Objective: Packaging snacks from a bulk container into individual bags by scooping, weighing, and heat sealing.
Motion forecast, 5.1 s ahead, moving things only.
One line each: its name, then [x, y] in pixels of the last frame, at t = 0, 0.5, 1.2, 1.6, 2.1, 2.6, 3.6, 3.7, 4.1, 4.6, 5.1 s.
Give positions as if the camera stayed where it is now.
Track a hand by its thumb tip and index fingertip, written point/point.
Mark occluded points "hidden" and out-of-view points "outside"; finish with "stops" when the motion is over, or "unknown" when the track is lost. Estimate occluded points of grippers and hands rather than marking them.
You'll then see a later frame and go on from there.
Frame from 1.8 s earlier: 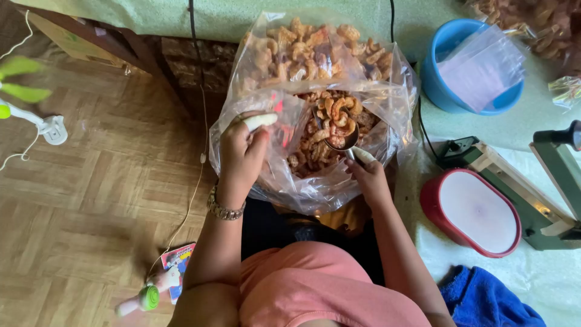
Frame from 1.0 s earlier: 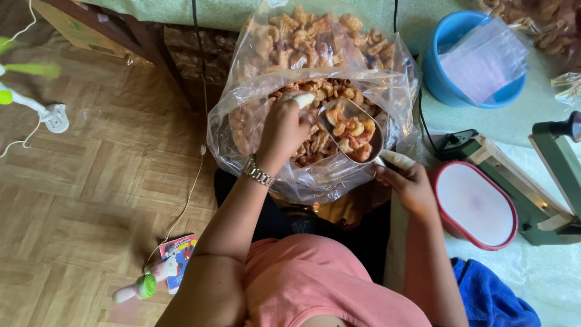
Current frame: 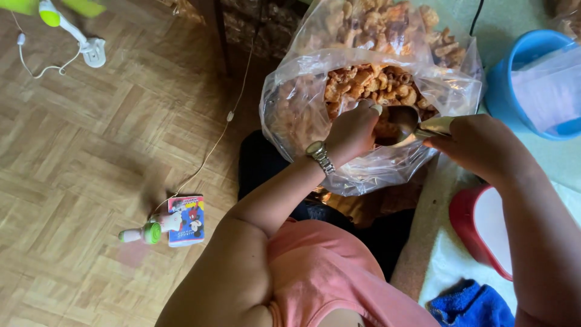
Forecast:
metal scoop: [398, 125] [412, 125] [384, 115] [365, 121] [347, 133] stops
small clear plastic bag: [374, 136] [382, 136] [363, 93] [362, 113] [393, 132] [404, 156] outside outside outside outside [530, 180]
left hand: [369, 133]/[373, 123] [378, 125]/[377, 124] [370, 74]/[369, 79] [371, 87]/[379, 81] [397, 132]/[416, 60] [416, 152]/[423, 106] outside outside outside outside [523, 122]/[530, 103]
right hand: [422, 142]/[461, 151] [435, 136]/[450, 134] [403, 147]/[410, 134] [380, 138]/[379, 124] [424, 131]/[451, 114] [440, 145]/[482, 125] outside outside outside outside outside/[563, 115]

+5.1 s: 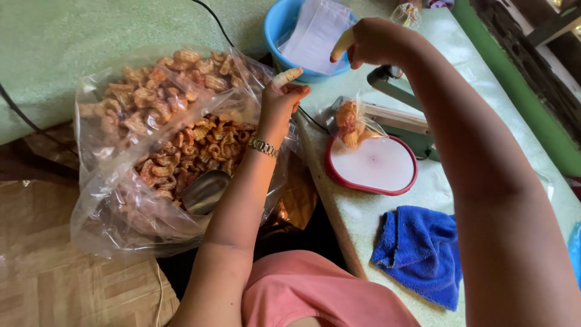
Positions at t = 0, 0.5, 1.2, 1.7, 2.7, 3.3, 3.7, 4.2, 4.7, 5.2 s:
small clear plastic bag: [350, 121] [383, 149] [386, 142] [386, 142] [386, 142] [383, 143] [372, 137] [347, 112] hidden hidden
small clear plastic bag: hidden hidden hidden hidden hidden hidden hidden [319, 34] [321, 33] [289, 61]
green heat sealer lever with black knob: [398, 92] [398, 92] [401, 111] [404, 107] [403, 104] [407, 96] stops
left hand: [308, 88]/[303, 70] [366, 101]/[372, 88] [368, 83]/[378, 83] [409, 49]/[383, 76] [410, 38]/[400, 38] [389, 124]/[356, 84] [372, 140]/[337, 99] [302, 72]/[318, 62] [308, 64]/[310, 66] [270, 48]/[258, 54]
right hand: [363, 63]/[332, 59] [422, 95]/[399, 87] [419, 99]/[395, 93] [400, 92]/[404, 99] [405, 89]/[419, 96] [465, 81]/[462, 66] [364, 152]/[380, 123] [370, 126]/[359, 114] [372, 160]/[361, 122] [288, 203]/[273, 185]

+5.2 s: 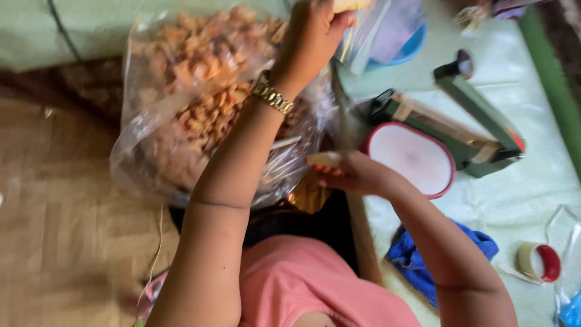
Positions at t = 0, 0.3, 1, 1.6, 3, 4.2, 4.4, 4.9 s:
metal scoop: [277, 145] [245, 152] [284, 116] [266, 133] [267, 149] [290, 122] [294, 127] [279, 125]
small clear plastic bag: [365, 35] [245, 102] [194, 149] [173, 151] [167, 155] [249, 135] [257, 140] [255, 138]
left hand: [349, 16]/[334, 20] [216, 81]/[203, 66] [174, 131]/[156, 132] [155, 140]/[153, 139] [142, 156]/[152, 125] [252, 134]/[245, 127] [260, 139]/[254, 129] [256, 129]/[252, 123]
right hand: [321, 183]/[309, 162] [283, 149]/[290, 143] [318, 122]/[319, 123] [297, 149]/[297, 146] [296, 150]/[301, 146] [323, 133]/[338, 133] [343, 134]/[348, 127] [335, 134]/[337, 132]

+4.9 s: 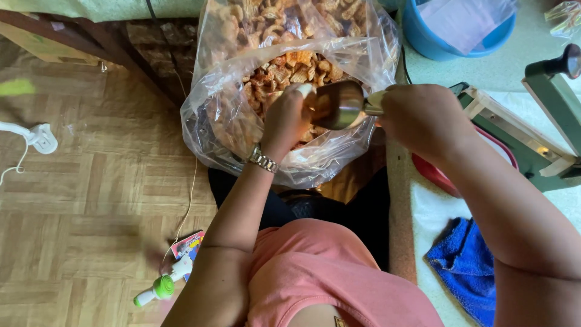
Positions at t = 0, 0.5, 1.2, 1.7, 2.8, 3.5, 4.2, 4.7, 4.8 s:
metal scoop: [341, 105] [324, 120] [305, 127] [319, 123] [338, 115] [360, 95] [297, 122] stops
small clear plastic bag: [309, 116] [273, 82] [262, 81] [262, 81] [273, 81] [280, 82] [346, 100] [430, 114] [431, 114]
left hand: [312, 108]/[307, 101] [260, 86]/[254, 59] [250, 82]/[246, 50] [248, 84]/[246, 50] [268, 89]/[266, 71] [272, 85]/[270, 59] [350, 75]/[366, 80] [419, 139]/[406, 118] [408, 134]/[389, 119]
right hand: [397, 123]/[398, 121] [351, 134]/[366, 140] [335, 145]/[335, 136] [349, 140]/[365, 142] [372, 137]/[389, 139] [408, 113]/[431, 120] [358, 105]/[384, 47] [485, 118]/[547, 90] [496, 144]/[567, 107]

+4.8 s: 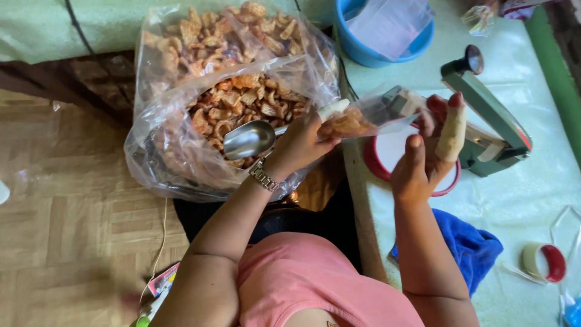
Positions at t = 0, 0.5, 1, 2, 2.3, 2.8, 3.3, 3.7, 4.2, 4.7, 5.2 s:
small clear plastic bag: [365, 118] [303, 144] [161, 123] [318, 137] [327, 135] [328, 140] [331, 133] [333, 148] [347, 140] [465, 142] [453, 139]
left hand: [348, 139]/[329, 127] [305, 169]/[297, 143] [195, 146]/[160, 120] [306, 161]/[295, 127] [314, 159]/[308, 119] [328, 171]/[310, 150] [327, 159]/[306, 151] [342, 159]/[327, 141] [351, 169]/[345, 142] [487, 188]/[473, 130] [451, 155]/[450, 118]
right hand: [414, 141]/[466, 100] [305, 144]/[318, 108] [237, 113]/[250, 110] [352, 128]/[377, 123] [345, 132]/[322, 96] [349, 135]/[349, 127] [347, 130]/[337, 112] [336, 148]/[354, 146] [409, 143]/[427, 95] [498, 175]/[500, 134] [429, 163]/[446, 163]

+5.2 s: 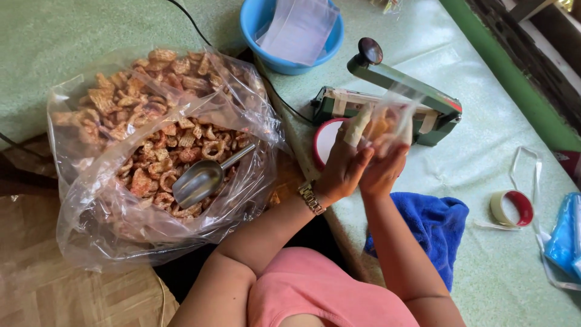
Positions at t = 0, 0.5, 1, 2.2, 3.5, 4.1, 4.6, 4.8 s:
small clear plastic bag: [389, 123] [373, 121] [374, 141] [341, 114] [369, 125] stops
green heat sealer lever with black knob: [405, 88] [405, 88] [405, 88] [405, 88] [391, 88] [387, 81] stops
left hand: [375, 147]/[366, 111] [377, 121]/[372, 107] [390, 107]/[388, 97] [298, 81]/[298, 63] [363, 53]/[354, 51] [387, 16]/[365, 57] [382, 15]/[372, 57] [385, 20]/[369, 57]
right hand: [379, 148]/[396, 142] [393, 129]/[402, 109] [395, 120]/[413, 98] [342, 61]/[323, 62] [389, 72]/[393, 77] [384, 73]/[391, 86] [387, 71]/[393, 85] [385, 69]/[396, 82]

